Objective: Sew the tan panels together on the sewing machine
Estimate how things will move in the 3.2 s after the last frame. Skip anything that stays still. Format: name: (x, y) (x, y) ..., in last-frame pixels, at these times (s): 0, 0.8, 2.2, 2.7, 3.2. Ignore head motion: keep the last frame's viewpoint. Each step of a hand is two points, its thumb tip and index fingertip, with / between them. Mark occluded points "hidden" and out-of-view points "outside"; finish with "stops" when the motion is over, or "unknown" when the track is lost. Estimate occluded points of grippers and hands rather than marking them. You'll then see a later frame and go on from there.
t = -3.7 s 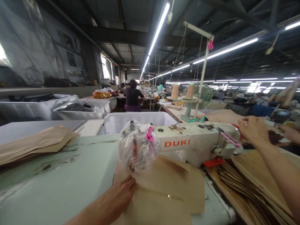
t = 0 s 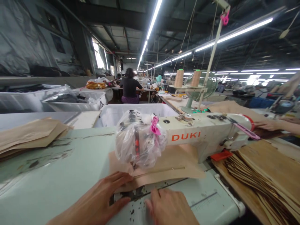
tan fabric panel with zipper: (159, 167) (158, 160) (155, 161) (156, 163) (164, 158)
left hand: (127, 199)/(135, 182) (132, 198)/(136, 173) (129, 202)/(135, 173) (128, 198)/(137, 175) (127, 194)/(138, 175)

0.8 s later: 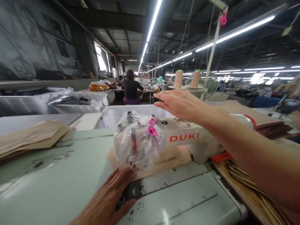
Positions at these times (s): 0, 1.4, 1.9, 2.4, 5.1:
tan fabric panel with zipper: (157, 161) (154, 163) (155, 164) (163, 159) outside
left hand: (130, 198)/(135, 174) (128, 203)/(134, 174) (126, 198)/(136, 176) (125, 194)/(137, 175) outside
right hand: (156, 106)/(161, 104) (241, 109)/(238, 122) unknown

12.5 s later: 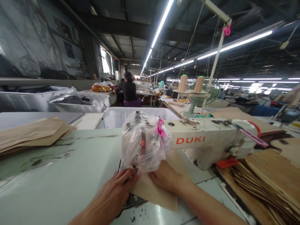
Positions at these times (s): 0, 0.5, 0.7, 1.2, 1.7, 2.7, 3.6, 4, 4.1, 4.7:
tan fabric panel with zipper: (157, 184) (165, 191) (167, 191) (174, 186) (175, 183) (166, 192) (153, 216) outside outside (106, 202)
left hand: (124, 188)/(143, 174) (128, 185)/(135, 179) (130, 193)/(138, 178) (123, 187)/(141, 175) unknown
right hand: (147, 169)/(141, 165) (140, 188)/(139, 173) (137, 189)/(137, 172) (136, 197)/(137, 175) (137, 194)/(137, 173) (139, 189)/(138, 169) (139, 187)/(139, 169) (148, 192)/(153, 179) (141, 210)/(150, 207) (143, 185)/(135, 180)

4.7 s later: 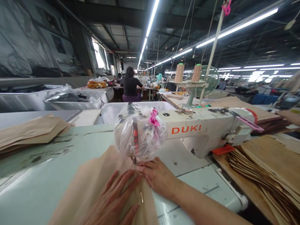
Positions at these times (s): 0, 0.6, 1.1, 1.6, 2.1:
tan fabric panel with zipper: (105, 191) (102, 186) (94, 182) (86, 165) (87, 163)
left hand: (134, 202)/(142, 177) (133, 202)/(142, 177) (115, 192)/(129, 175) (125, 187)/(131, 167) (125, 184)/(130, 164)
right hand: (142, 174)/(134, 170) (152, 154)/(152, 162) (148, 161)/(146, 164) (142, 169)/(137, 165) (141, 172)/(135, 165)

